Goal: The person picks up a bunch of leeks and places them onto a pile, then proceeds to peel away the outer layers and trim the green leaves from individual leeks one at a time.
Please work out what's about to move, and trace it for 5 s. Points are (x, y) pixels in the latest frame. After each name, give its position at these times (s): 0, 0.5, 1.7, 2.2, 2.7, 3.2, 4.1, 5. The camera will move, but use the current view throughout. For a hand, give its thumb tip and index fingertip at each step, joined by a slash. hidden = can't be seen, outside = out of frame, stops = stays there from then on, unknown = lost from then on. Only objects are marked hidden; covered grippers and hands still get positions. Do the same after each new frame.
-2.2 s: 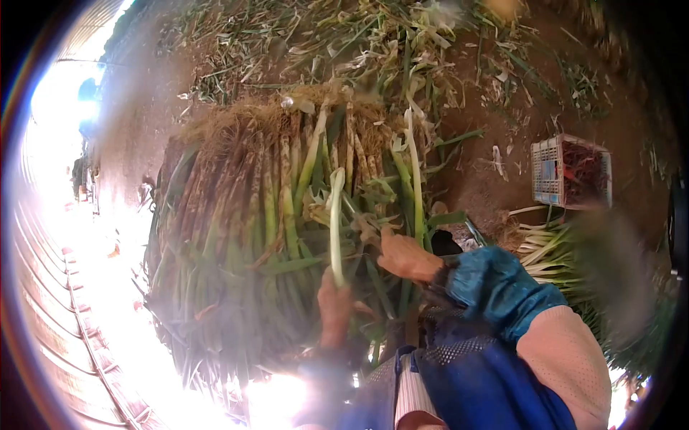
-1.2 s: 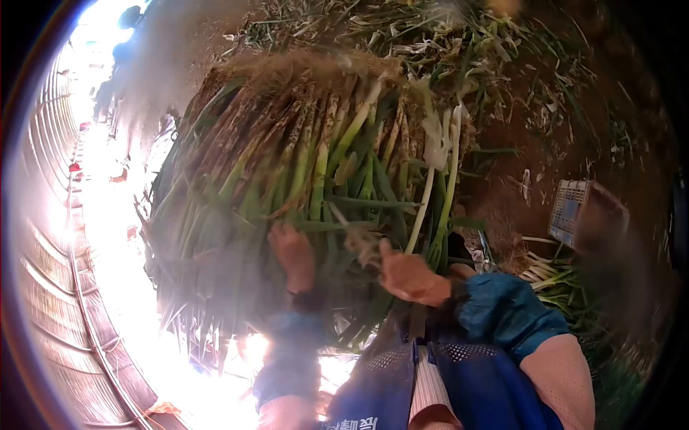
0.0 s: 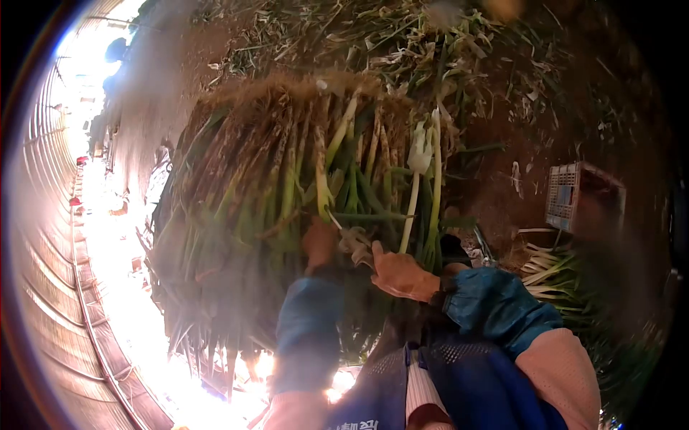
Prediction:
air blow gun with rag-wrapped metal nozzle: (355, 243) (351, 234) (338, 250) (335, 265) (373, 246) (379, 242) (357, 204) (357, 246)
leek with straight white stalk: (322, 185) (324, 217) (351, 193) stops
leek with long yellow-green stalk: hidden hidden (289, 199) (295, 212) (344, 200) (339, 201) (338, 211) (376, 194)
left hand: (334, 225)/(322, 226) (341, 268)/(331, 268) (292, 251)/(284, 247) (301, 263)/(280, 254) (363, 263)/(357, 252) (356, 238)/(359, 229) (356, 280)/(357, 271) (319, 219)/(313, 220)
right hand: (380, 270)/(384, 251) (371, 266)/(377, 232) (362, 288)/(365, 252) (365, 296)/(363, 263) (390, 275)/(397, 244) (393, 276)/(401, 242) (372, 229)/(377, 212) (378, 281)/(383, 251)

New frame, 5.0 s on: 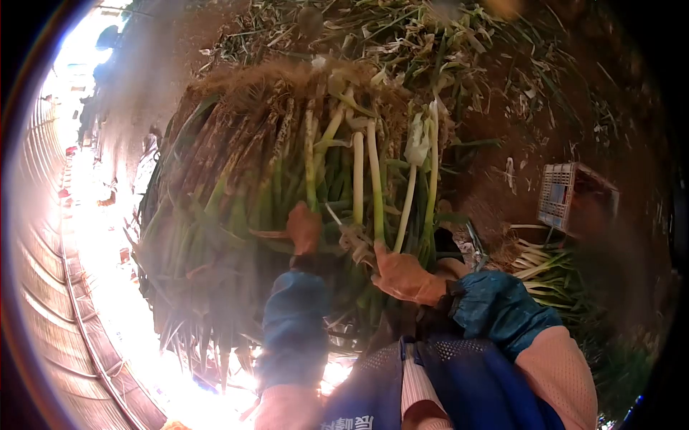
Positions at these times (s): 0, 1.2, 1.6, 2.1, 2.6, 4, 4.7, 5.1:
air blow gun with rag-wrapped metal nozzle: (355, 242) (316, 207) (337, 227) (379, 211) (333, 240) (351, 256) (350, 253) (342, 252)
leek with curved white stalk: (311, 177) (309, 234) (312, 224) (363, 186) stops
leek with pale stalk and long leaves: hidden hidden hidden hidden (240, 213) (308, 232) (306, 202) (306, 216)
left hand: (314, 212)/(307, 213) (331, 278)/(322, 273) (336, 283)/(328, 274) (311, 228)/(304, 216) (264, 240)/(257, 228) (291, 243)/(289, 236) (320, 226)/(310, 224) (324, 268)/(317, 264)
right hand: (377, 278)/(382, 247) (339, 231)/(341, 204) (361, 256)/(361, 234) (392, 238)/(397, 207) (358, 277)/(360, 242) (376, 292)/(377, 260) (376, 284)/(377, 257) (363, 281)/(367, 247)

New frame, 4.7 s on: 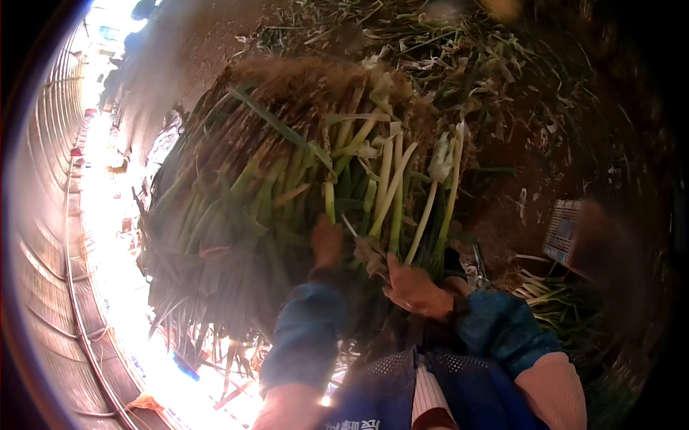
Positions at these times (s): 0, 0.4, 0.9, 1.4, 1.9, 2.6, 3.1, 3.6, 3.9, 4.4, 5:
air blow gun with rag-wrapped metal nozzle: (368, 254) (360, 252) (346, 219) (366, 208) (389, 224) (383, 264) (380, 277) (377, 245) (368, 232) (358, 215) (369, 286)
leek with pale stalk and long leaves: (329, 199) (328, 213) (330, 227) (348, 224) (383, 194) stops
leek with short pale green stalk: hidden hidden hidden hidden hidden (347, 214) (357, 223) (350, 197) (347, 188) (351, 212) (323, 214)
left hand: (340, 225)/(330, 222) (337, 267)/(331, 262) (342, 281)/(334, 273) (352, 284)/(346, 275) (263, 203)/(252, 195) (355, 239)/(338, 222) (354, 241)/(333, 222) (350, 214)/(338, 209) (345, 218)/(336, 214) (345, 248)/(346, 242) (334, 247)/(320, 231)
right hand: (389, 288)/(394, 261) (377, 283)/(386, 251) (363, 249)/(369, 224) (379, 242)/(382, 228) (400, 256)/(407, 227) (400, 301)/(409, 278) (400, 308)/(407, 288) (390, 283)/(401, 249) (382, 273)/(392, 241) (373, 252)/(382, 221) (392, 317)/(399, 295)

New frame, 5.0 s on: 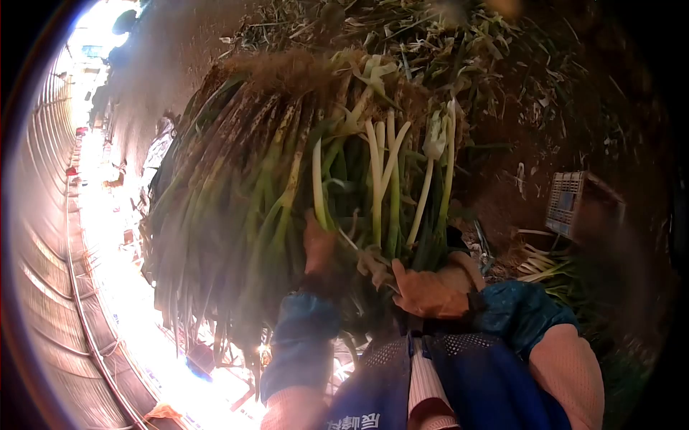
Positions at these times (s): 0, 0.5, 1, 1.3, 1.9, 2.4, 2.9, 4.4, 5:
air blow gun with rag-wrapped metal nozzle: (371, 264) (353, 183) (352, 176) (397, 204) (371, 238) (373, 206) (361, 191) (382, 143) (394, 170)
leek with short pale green stalk: (318, 188) (331, 200) (347, 214) (378, 176) stops
thin leek with white stalk: (290, 193) (290, 193) (290, 193) (290, 193) (332, 190) (332, 165) (337, 191) (373, 180) (372, 184)
left hand: (334, 229)/(319, 215) (341, 253)/(330, 234) (355, 264)/(349, 240) (352, 222)/(343, 201) (328, 219)/(328, 216) (341, 193)/(329, 188) (350, 246)/(343, 234) (378, 244)/(366, 219) (375, 247)/(366, 224)
right hand: (398, 294)/(403, 272) (369, 214)/(373, 185) (370, 210)/(374, 183) (408, 235)/(415, 210) (394, 269)/(398, 246) (394, 244)/(401, 220) (381, 223)/(385, 195) (391, 179)/(400, 159) (407, 201)/(415, 172)

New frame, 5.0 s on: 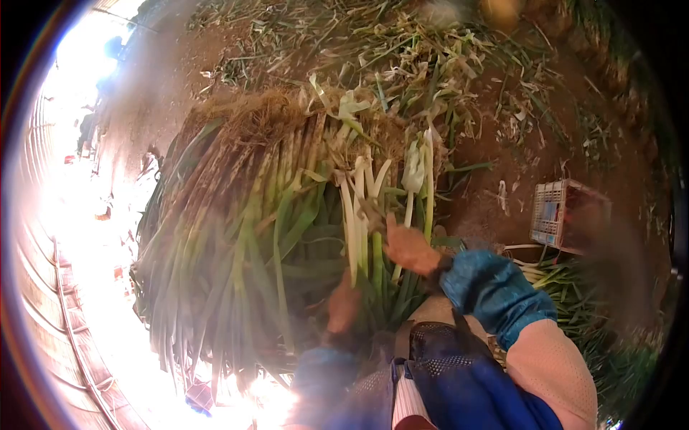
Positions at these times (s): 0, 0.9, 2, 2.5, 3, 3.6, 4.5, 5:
air blow gun with rag-wrapped metal nozzle: (372, 213) (373, 189) (345, 291) (341, 293) (342, 273) (330, 270) (316, 238) (361, 221)
thin leek with white stalk: (351, 231) (350, 237) (337, 235) stops
thick leek with broad green leaves: hidden hidden (299, 231) (306, 227) (305, 228) (298, 250) (304, 245) (336, 214)
left hand: (360, 289)/(349, 267) (361, 290)/(348, 268) (314, 269)/(302, 262) (318, 265)/(302, 261) (325, 264)/(306, 262) (318, 315)/(313, 307) (324, 322)/(317, 306) (281, 269)/(264, 253)
right hand: (387, 243)/(394, 213) (387, 221)/(392, 197) (371, 321)/(373, 291) (363, 324)/(367, 291) (363, 311)/(369, 283) (354, 298)/(357, 268) (340, 264)/(342, 245) (381, 255)/(384, 223)

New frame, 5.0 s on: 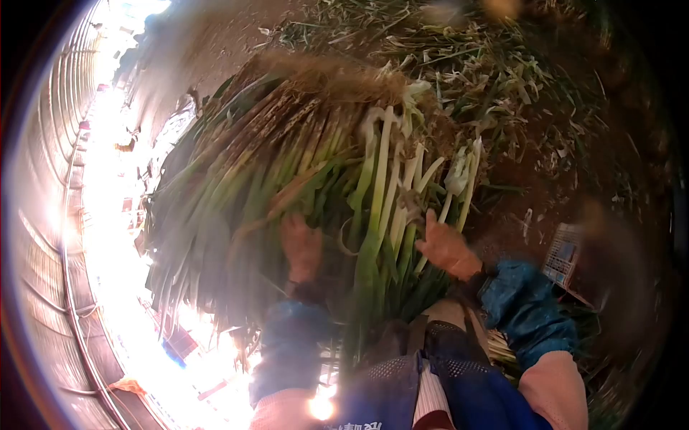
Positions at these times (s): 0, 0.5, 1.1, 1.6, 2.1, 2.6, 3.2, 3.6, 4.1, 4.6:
air blow gun with rag-wrapped metal nozzle: (410, 204) (359, 243) (372, 253) (370, 239) (390, 250) (400, 246) (378, 229) (382, 218) (379, 210) (387, 227)
thick leek with yellow-green stalk: hidden hidden (340, 205) (339, 207) (344, 186) (349, 167) (347, 175) (349, 212) (346, 217) (366, 193)
left hand: (316, 232)/(303, 211) (301, 258)/(295, 244) (329, 288)/(325, 267) (323, 285)/(326, 266) (339, 221)/(340, 199) (351, 190)/(343, 185) (350, 206)/(337, 201) (344, 265)/(335, 256) (344, 276)/(335, 263) (342, 232)/(341, 217)
right hand: (421, 242)/(431, 212) (380, 285)/(385, 258) (392, 290)/(400, 257) (386, 280)/(396, 246) (403, 289)/(414, 255) (411, 285)/(424, 253) (392, 273)/(404, 238) (391, 256)/(404, 226) (386, 244)/(396, 218) (399, 262)/(413, 228)

